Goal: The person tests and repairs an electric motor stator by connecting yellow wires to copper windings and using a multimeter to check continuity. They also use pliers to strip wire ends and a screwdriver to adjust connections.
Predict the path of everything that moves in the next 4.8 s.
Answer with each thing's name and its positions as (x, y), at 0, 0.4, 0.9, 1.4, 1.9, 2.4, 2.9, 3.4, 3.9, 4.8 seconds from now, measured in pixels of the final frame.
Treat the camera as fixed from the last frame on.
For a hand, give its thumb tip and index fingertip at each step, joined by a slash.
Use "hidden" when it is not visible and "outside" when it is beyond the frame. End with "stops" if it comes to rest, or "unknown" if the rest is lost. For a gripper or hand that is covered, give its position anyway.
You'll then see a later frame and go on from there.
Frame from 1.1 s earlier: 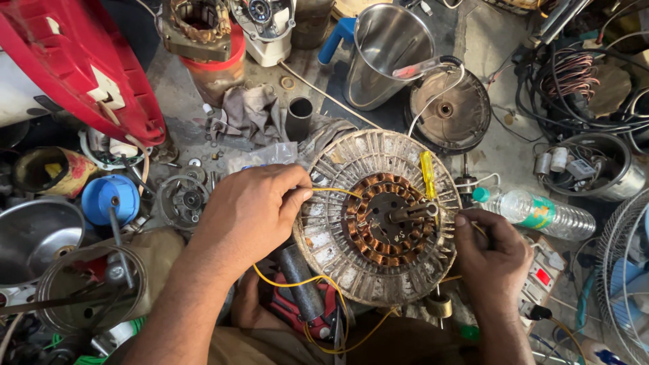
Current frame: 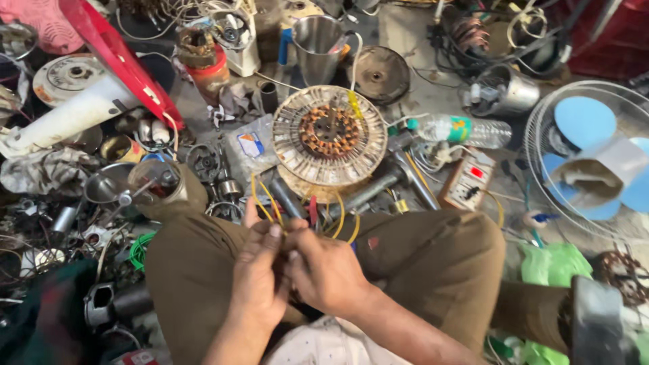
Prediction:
yellow test lead wires: (270, 203) (229, 243) (241, 196) (281, 177) (303, 167) (309, 171) (338, 181) (340, 181) (349, 180) (357, 190)
copper-wound motor stator: (329, 132) (329, 132) (329, 132) (325, 131) (340, 137) (348, 136) (340, 138) (342, 139) (335, 131) (335, 131)
left hand: (274, 229)/(266, 201) (192, 220)/(194, 215) (203, 168)/(188, 160) (226, 113)/(227, 90) (252, 112)/(254, 94) (257, 113)/(261, 96) (294, 134)/(293, 123) (301, 143)/(298, 132) (315, 151)/(309, 134) (344, 155)/(340, 142)
right hand: (290, 253)/(286, 239) (396, 229)/(397, 222) (363, 236)/(366, 229) (325, 134)/(327, 126) (337, 126)/(354, 125) (368, 116)/(390, 121) (363, 120)/(378, 120) (368, 116)/(380, 117) (360, 129)/(370, 127) (361, 155)/(362, 157)

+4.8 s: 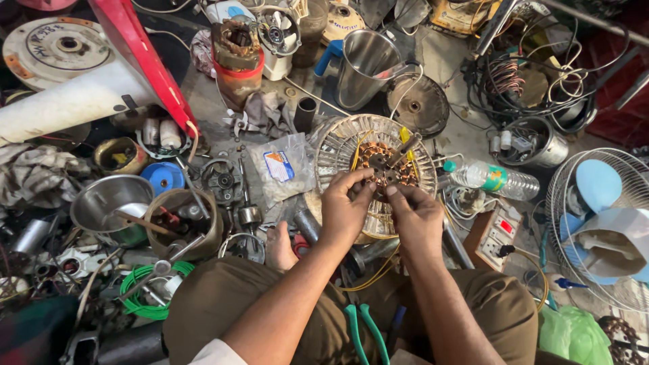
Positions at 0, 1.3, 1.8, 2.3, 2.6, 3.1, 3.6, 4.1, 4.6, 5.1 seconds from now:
yellow test lead wires: (383, 228) (391, 226) (395, 224) stops
right hand: (391, 190)/(389, 191) (387, 184)/(389, 177) (421, 185)/(422, 174) (439, 168)/(446, 159) (412, 187)/(411, 176) (406, 187)/(406, 180) (395, 183)/(394, 181) (431, 182)/(429, 176) (390, 181)/(390, 172) (404, 187)/(403, 178)

